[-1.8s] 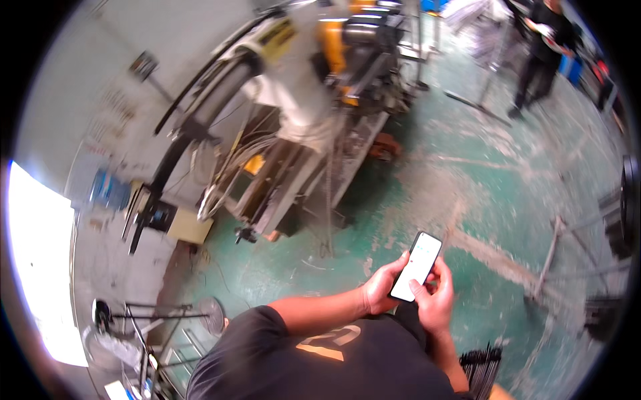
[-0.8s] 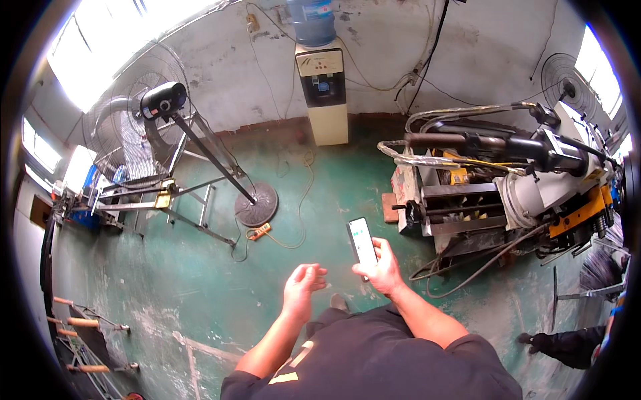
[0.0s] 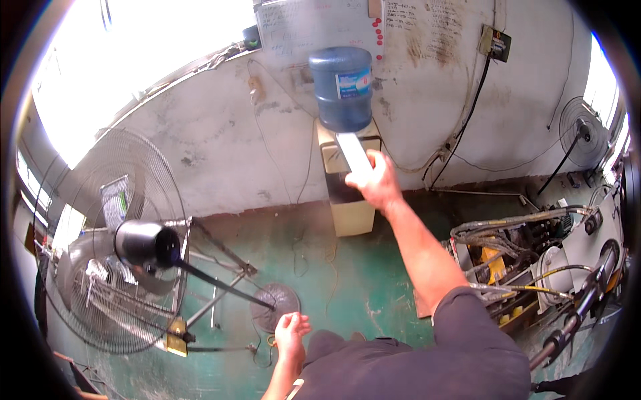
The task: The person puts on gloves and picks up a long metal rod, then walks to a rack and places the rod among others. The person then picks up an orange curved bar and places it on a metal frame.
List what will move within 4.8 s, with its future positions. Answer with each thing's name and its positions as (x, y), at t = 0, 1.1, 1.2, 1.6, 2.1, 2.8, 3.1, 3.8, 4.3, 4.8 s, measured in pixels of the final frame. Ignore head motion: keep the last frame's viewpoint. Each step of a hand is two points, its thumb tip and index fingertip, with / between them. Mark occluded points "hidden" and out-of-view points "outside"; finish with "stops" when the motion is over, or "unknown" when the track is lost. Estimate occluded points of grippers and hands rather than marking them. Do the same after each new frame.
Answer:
left hand: (298, 315)/(300, 316) (331, 209)/(333, 212) (337, 215)/(343, 212) (398, 243)/(397, 245) (407, 366)/(409, 364) outside/(444, 394) outside outside unknown
right hand: (352, 179)/(371, 153) (357, 126)/(366, 125) (373, 176)/(379, 179) (382, 277)/(388, 279) (356, 395)/(367, 387) outside outside unknown

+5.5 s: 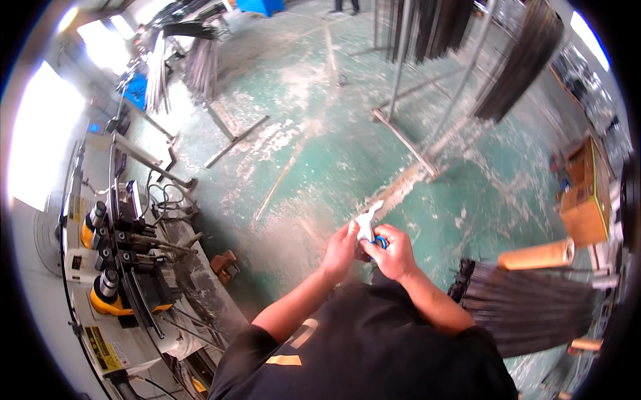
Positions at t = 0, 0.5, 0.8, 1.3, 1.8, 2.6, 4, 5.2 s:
white work glove with blue cuff: (367, 222) (323, 164) (305, 154) (251, 123) (253, 118) hidden (195, 137) (211, 155)
white work glove with blue cuff: (377, 244) (338, 164) (325, 147) (293, 125) (264, 106) hidden (201, 116) (206, 111)
left hand: (354, 222)/(364, 228) (329, 170)/(319, 159) (298, 156)/(291, 146) (264, 135)/(269, 125) (249, 142)/(251, 143) (248, 98)/(249, 95) (184, 143)/(207, 122) (221, 158)/(221, 156)
right hand: (365, 243)/(372, 239) (324, 167)/(325, 170) (309, 153)/(313, 155) (275, 128)/(276, 127) (244, 131)/(247, 132) (229, 91)/(232, 92) (211, 142)/(215, 135) (205, 138)/(203, 139)

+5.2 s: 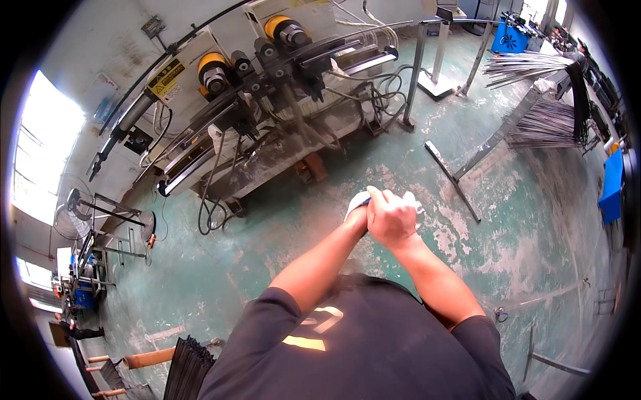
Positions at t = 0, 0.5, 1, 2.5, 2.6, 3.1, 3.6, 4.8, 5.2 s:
white work glove with blue cuff: (359, 204) (354, 224) (352, 235) (359, 239) (358, 239) (333, 245) (318, 272) (550, 337) (568, 341)
white work glove with blue cuff: (412, 204) hidden hidden (384, 233) (380, 234) (337, 217) (324, 224) (549, 358) hidden
left hand: (379, 202)/(385, 200) (381, 234)/(382, 226) (384, 236)/(384, 235) (392, 224)/(387, 244) (388, 227)/(381, 246) (342, 227)/(341, 225) (337, 252)/(335, 258) (545, 356)/(545, 351) (565, 356)/(562, 356)
right hand: (373, 201)/(374, 196) (361, 231)/(373, 229) (366, 239)/(370, 239) (389, 228)/(390, 218) (390, 229)/(389, 224) (359, 209)/(355, 213) (323, 224)/(317, 220) (560, 349)/(558, 346) unknown

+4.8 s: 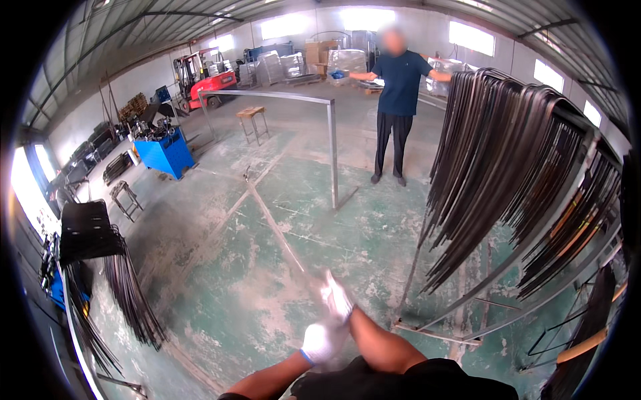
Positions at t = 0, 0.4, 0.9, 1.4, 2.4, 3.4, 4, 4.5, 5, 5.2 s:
white work glove with blue cuff: (320, 342) (304, 287) (316, 226) (327, 196) (313, 192) (296, 163) (300, 159) (305, 160) (312, 137) (319, 150)
white work glove with blue cuff: (337, 298) (280, 149) (331, 214) (351, 188) (317, 117) (309, 117) (319, 146) (325, 153) (327, 149) (332, 164)
left hand: (344, 330)/(338, 331) (322, 273)/(323, 273) (339, 217)/(328, 216) (342, 189)/(339, 191) (321, 179)/(322, 190) (292, 152)/(297, 154) (299, 151)/(304, 152) (311, 155)/(308, 156) (309, 126)/(312, 131) (316, 142)/(321, 142)
right hand: (316, 280)/(312, 275) (246, 141)/(255, 114) (322, 203)/(320, 207) (348, 183)/(347, 184) (307, 114)/(304, 110) (301, 115)/(300, 119) (308, 147)/(312, 149) (317, 153)/(319, 155) (319, 143)/(321, 148) (322, 158)/(324, 163)

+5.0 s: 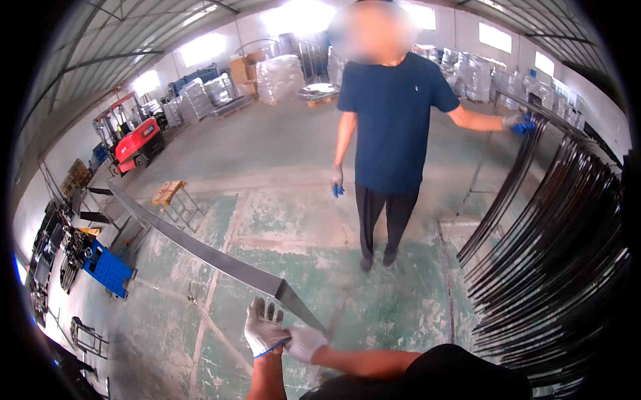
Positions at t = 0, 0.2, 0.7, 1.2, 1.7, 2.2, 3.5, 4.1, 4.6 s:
white work glove with blue cuff: (263, 328) (288, 338) (326, 331) (335, 318) (356, 333) (347, 329) (351, 335) (290, 384) (271, 394)
white work glove with blue cuff: (304, 343) (320, 351) (348, 355) (363, 342) (376, 299) (376, 293) (357, 289) (285, 288) (300, 286)
left hand: (249, 307)/(258, 298) (275, 318)/(285, 317) (320, 311)/(334, 311) (336, 299)/(346, 302) (382, 320)/(369, 317) (358, 319)/(356, 318) (364, 321)/(362, 318) (297, 372)/(300, 366) (277, 382)/(279, 381)
right hand: (284, 338)/(290, 336) (299, 351)/(305, 348) (334, 365)/(343, 361) (342, 341)/(348, 341) (369, 285)/(365, 289) (367, 280)/(363, 283) (340, 277)/(339, 256) (266, 296)/(259, 257) (281, 293)/(279, 256)

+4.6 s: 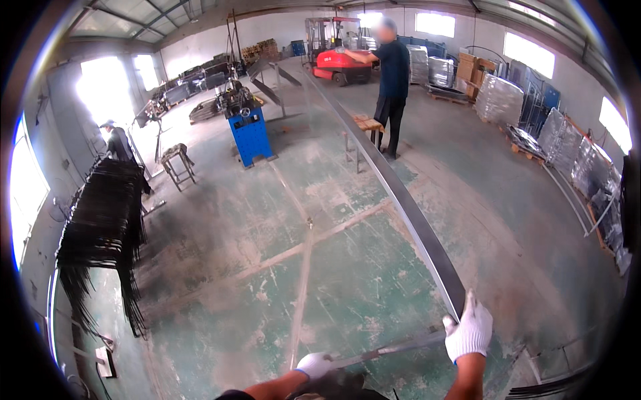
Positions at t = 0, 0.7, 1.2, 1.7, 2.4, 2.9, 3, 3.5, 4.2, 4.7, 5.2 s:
white work glove with blue cuff: (314, 365) (278, 294) (246, 269) (244, 210) (241, 174) (251, 155) (252, 152) (251, 139) (255, 141) (262, 142) (263, 127)
white work glove with blue cuff: (469, 329) (419, 223) (380, 160) (345, 120) (334, 104) (318, 88) (317, 88) (280, 71) (268, 62) (269, 92) (300, 105)
left hand: (333, 362)/(333, 361) (287, 292)/(290, 293) (255, 267)/(253, 269) (253, 205)/(253, 209) (248, 171)/(248, 175) (257, 152)/(256, 157) (259, 148)/(258, 153) (255, 137)/(255, 140) (261, 139)/(261, 142) (265, 139)/(266, 143) (267, 125)/(267, 129)
right hand: (449, 321)/(477, 291) (404, 205)/(427, 200) (369, 145)/(390, 151) (339, 112)/(351, 111) (332, 96)/(342, 99) (315, 84)/(322, 84) (315, 84)/(322, 84) (279, 69)/(280, 72) (266, 60)/(266, 64) (263, 91)/(264, 93) (295, 104)/(297, 105)

